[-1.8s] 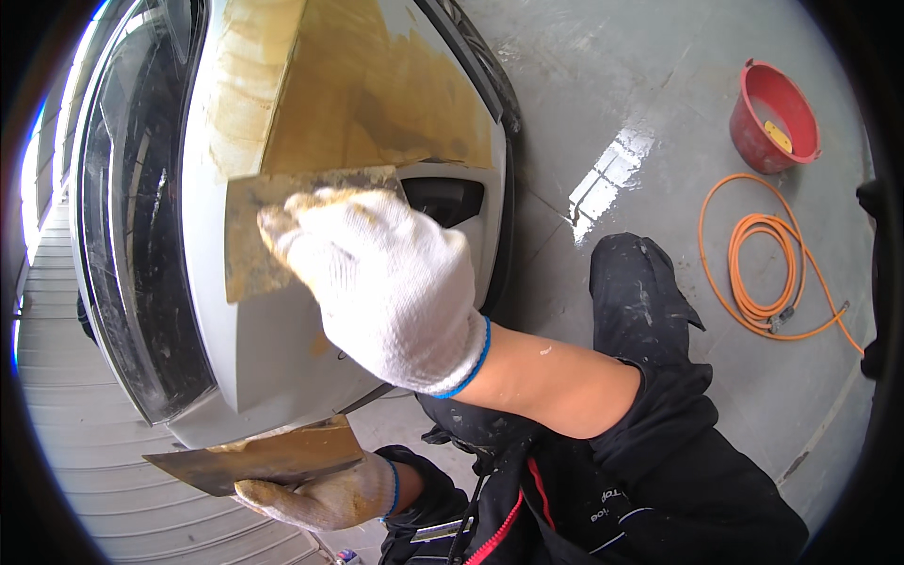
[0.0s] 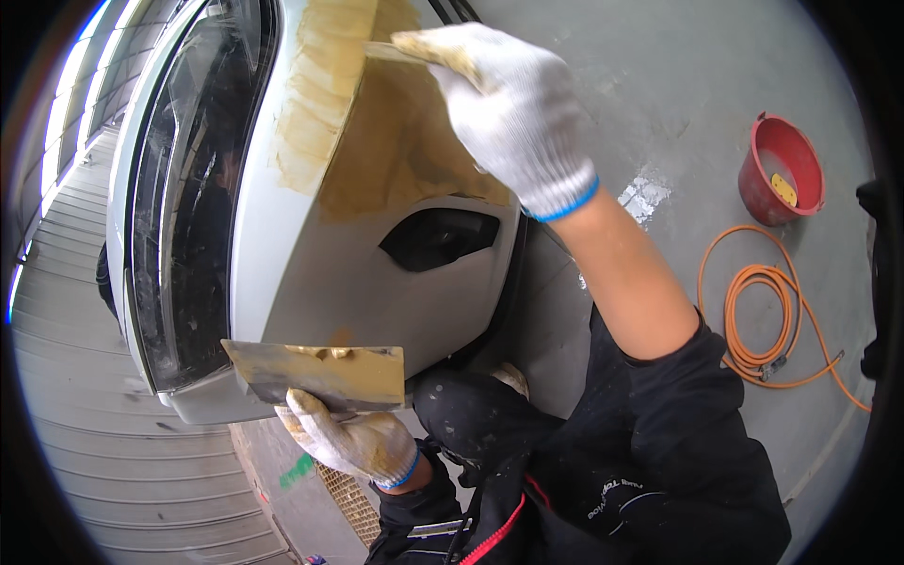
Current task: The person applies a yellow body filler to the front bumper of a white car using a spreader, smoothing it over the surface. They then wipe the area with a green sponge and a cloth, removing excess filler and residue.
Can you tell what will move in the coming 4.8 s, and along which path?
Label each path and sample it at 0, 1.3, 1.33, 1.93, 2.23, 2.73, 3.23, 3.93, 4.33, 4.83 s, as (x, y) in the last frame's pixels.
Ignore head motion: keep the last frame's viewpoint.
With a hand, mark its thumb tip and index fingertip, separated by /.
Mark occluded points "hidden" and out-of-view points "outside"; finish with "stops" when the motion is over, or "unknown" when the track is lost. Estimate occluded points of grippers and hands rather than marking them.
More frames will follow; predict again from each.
small metal filler spreader: (403, 54) (481, 147) (479, 129) (404, 147) (399, 246) (427, 77) (378, 234) (466, 325) (449, 91) (403, 238)
wide metal filler plate: (319, 374) (280, 371) (284, 373) (298, 386) (289, 399) (302, 399) (293, 393) (306, 333) (299, 365) (297, 375)
left hand: (297, 400)/(269, 385) (289, 387)/(246, 382) (291, 393)/(249, 390) (318, 390)/(268, 397) (306, 397)/(253, 411) (324, 404)/(272, 411) (314, 391)/(259, 405) (305, 354)/(264, 344) (296, 397)/(261, 383) (311, 383)/(264, 387)
right hand: (443, 84)/(415, 67) (484, 182)/(470, 157) (490, 144)/(482, 119) (443, 173)/(420, 144) (411, 264)/(385, 247) (444, 94)/(426, 79) (380, 262)/(361, 227) (470, 349)/(437, 349) (471, 106)/(457, 88) (410, 261)/(391, 232)

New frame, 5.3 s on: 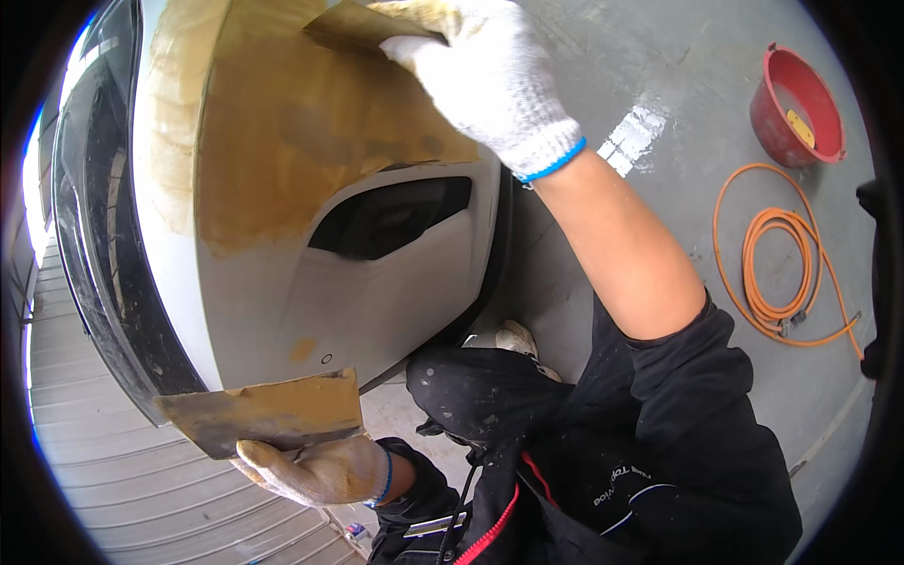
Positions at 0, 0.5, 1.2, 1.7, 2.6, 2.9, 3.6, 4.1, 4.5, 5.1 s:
small metal filler spreader: (364, 28) (342, 220) (414, 40) (389, 227) (413, 134) (419, 209) (432, 112) (562, 159) (516, 192) (466, 155)
wide metal filler plate: (266, 414) (267, 406) (276, 407) (282, 403) (289, 399) (291, 397) (306, 386) (364, 356) (354, 342) (376, 342)
left hand: (286, 417)/(237, 439) (282, 408)/(226, 427) (277, 431)/(238, 425) (284, 434)/(241, 416) (269, 433)/(242, 407) (285, 431)/(249, 405) (292, 416)/(254, 396) (360, 363)/(326, 356) (361, 357)/(307, 350) (358, 364)/(340, 340)
right hand: (397, 37)/(371, 19) (384, 222)/(335, 209) (444, 59)/(422, 37) (431, 231)/(389, 212) (454, 147)/(428, 122) (472, 212)/(434, 194) (468, 123)/(442, 98) (549, 195)/(542, 174) (521, 211)/(514, 189) (503, 168)/(467, 146)

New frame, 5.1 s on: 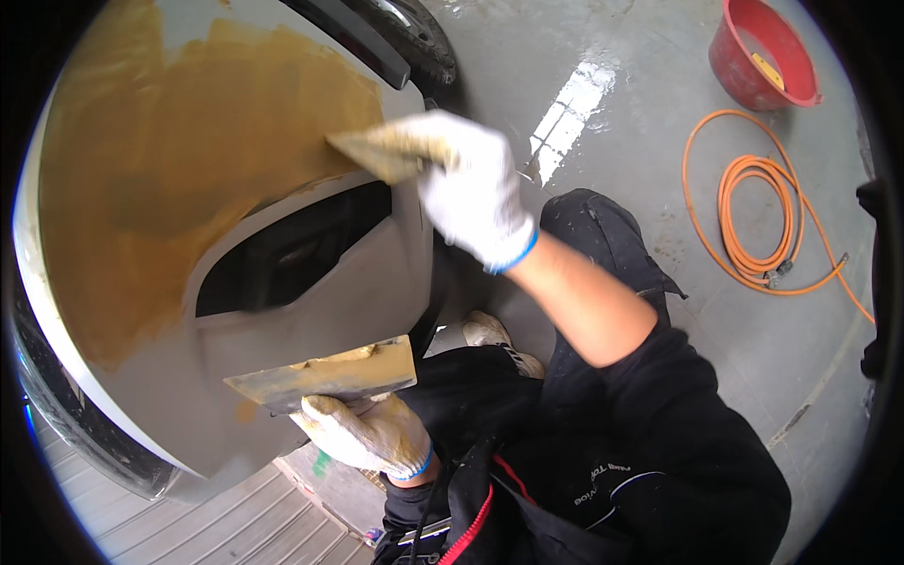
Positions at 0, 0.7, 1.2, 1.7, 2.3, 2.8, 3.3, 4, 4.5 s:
small metal filler spreader: (381, 153) (439, 303) (227, 413) (144, 252) (416, 359) (534, 293) (473, 369) (446, 415) (551, 243)
wide metal filler plate: (328, 374) (403, 371) (277, 534) (310, 496) (310, 431) (412, 353) (398, 389) (416, 454) (459, 363)
left hand: (311, 403)/(293, 377) (370, 403)/(338, 342) (261, 543)/(243, 519) (273, 515)/(253, 485) (303, 448)/(291, 411) (377, 377)/(368, 349) (408, 406)/(374, 393) (409, 467)/(397, 451) (463, 373)/(445, 355)
right hand: (429, 159)/(380, 144) (449, 333)/(419, 312) (251, 374)/(252, 352) (193, 192)/(125, 212) (431, 369)/(404, 361) (535, 285)/(512, 260) (507, 388)/(468, 397) (448, 403)/(421, 410) (553, 258)/(524, 213)

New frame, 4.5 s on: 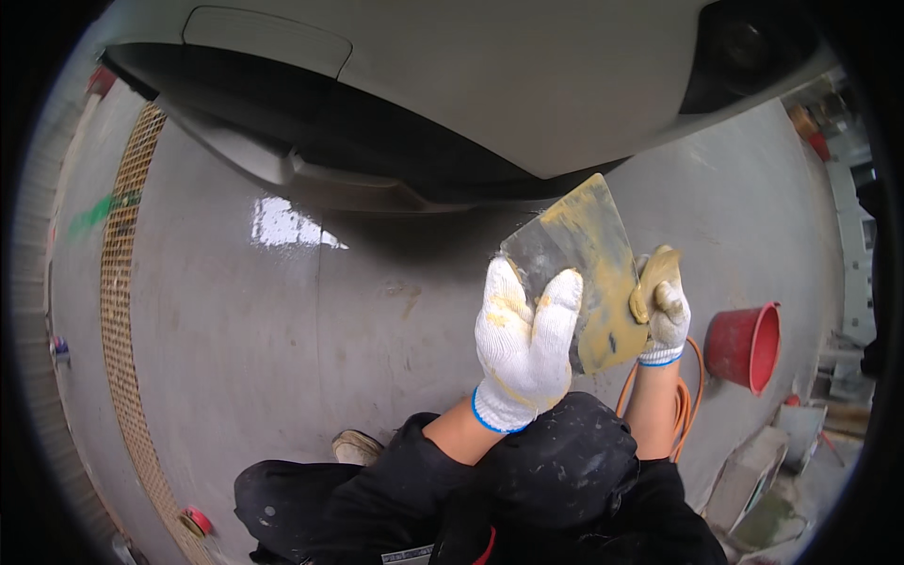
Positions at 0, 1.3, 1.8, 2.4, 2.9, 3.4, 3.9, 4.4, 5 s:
small metal filler spreader: (655, 280) (617, 281) (605, 272) (653, 162) (636, 146) (644, 151) (643, 141) (652, 155) (636, 147)
wide metal filler plate: (579, 271) (549, 262) (548, 247) (488, 324) (511, 303) (516, 305) (493, 312) (503, 311) (504, 312)
left hand: (570, 286)/(552, 244) (545, 276)/(501, 231) (558, 263)/(505, 213) (536, 324)/(405, 299) (560, 301)/(434, 265) (562, 301)/(440, 266) (534, 314)/(409, 285) (544, 314)/(423, 279) (548, 310)/(414, 284)
right hand: (666, 289)/(647, 242) (596, 312)/(618, 260) (597, 317)/(607, 273) (632, 162)/(655, 169) (618, 162)/(635, 157) (625, 171)/(639, 164) (625, 164)/(640, 157) (632, 172)/(646, 164) (621, 162)/(635, 153)

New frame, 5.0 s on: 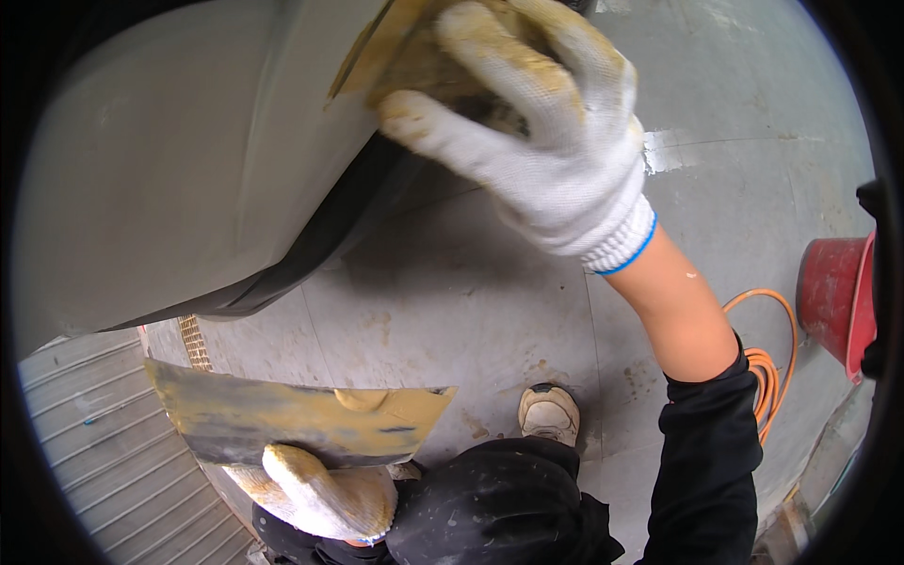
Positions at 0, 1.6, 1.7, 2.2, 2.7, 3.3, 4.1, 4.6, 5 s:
small metal filler spreader: (441, 64) (464, 397) (461, 333) (411, 111) (427, 314) (423, 398) (455, 306) (465, 124) (421, 76)
wide metal filler plate: (299, 420) (327, 365) (304, 387) (248, 430) (233, 412) (269, 405) (281, 338) (262, 441) (279, 414)
left hand: (254, 456)/(214, 413) (294, 393)/(260, 353) (282, 395)/(257, 373) (223, 439)/(204, 411) (263, 410)/(197, 409) (282, 400)/(221, 373) (258, 365)/(225, 321) (241, 449)/(177, 431) (257, 440)/(220, 403)
right hand: (456, 99)/(402, 95) (497, 440)/(450, 359) (472, 377)/(446, 319) (401, 235)/(391, 133) (430, 370)/(383, 297) (449, 466)/(371, 398) (461, 372)/(445, 303) (467, 184)/(425, 172) (426, 110)/(388, 113)

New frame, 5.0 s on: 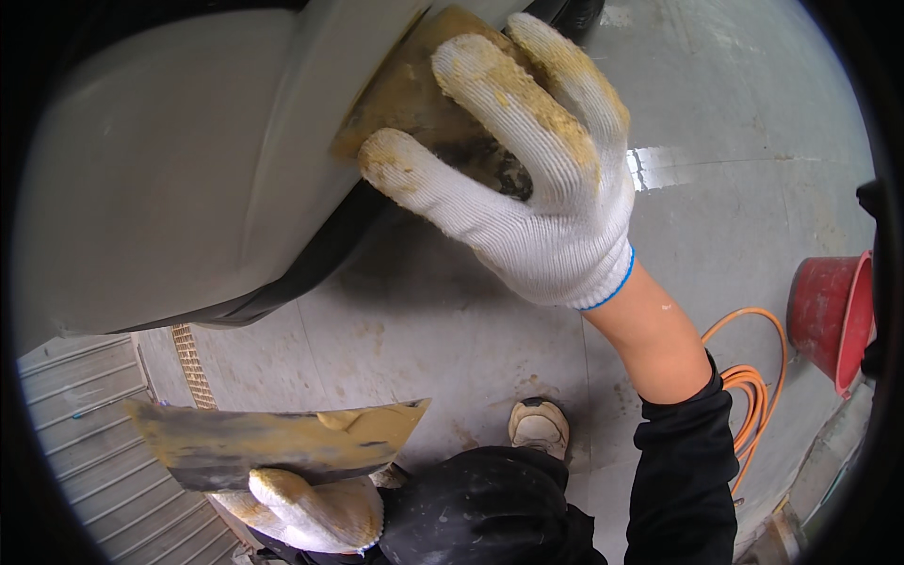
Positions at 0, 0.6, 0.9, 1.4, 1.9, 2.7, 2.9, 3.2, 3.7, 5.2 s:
small metal filler spreader: (431, 102) (435, 86) (499, 80) (489, 65) (430, 85) (450, 380) (489, 189) (372, 239) (430, 310) hidden
wide metal filler plate: (277, 444) (287, 437) (288, 439) (291, 435) (289, 434) (305, 397) (270, 416) (241, 442) (255, 429) hidden
left hand: (258, 473)/(216, 430) (248, 478)/(207, 425) (251, 482)/(207, 429) (256, 475)/(210, 423) (264, 473)/(210, 419) (281, 412)/(226, 388) (261, 416)/(213, 402) (198, 450)/(222, 407) (231, 445)/(218, 388) unknown
right hand: (434, 138)/(395, 144) (441, 151)/(414, 138) (493, 129)/(462, 118) (481, 117)/(453, 101) (447, 127)/(423, 125) (462, 427)/(422, 355) (480, 267)/(501, 159) (381, 305)/(369, 221) (431, 359)/(424, 286) unknown

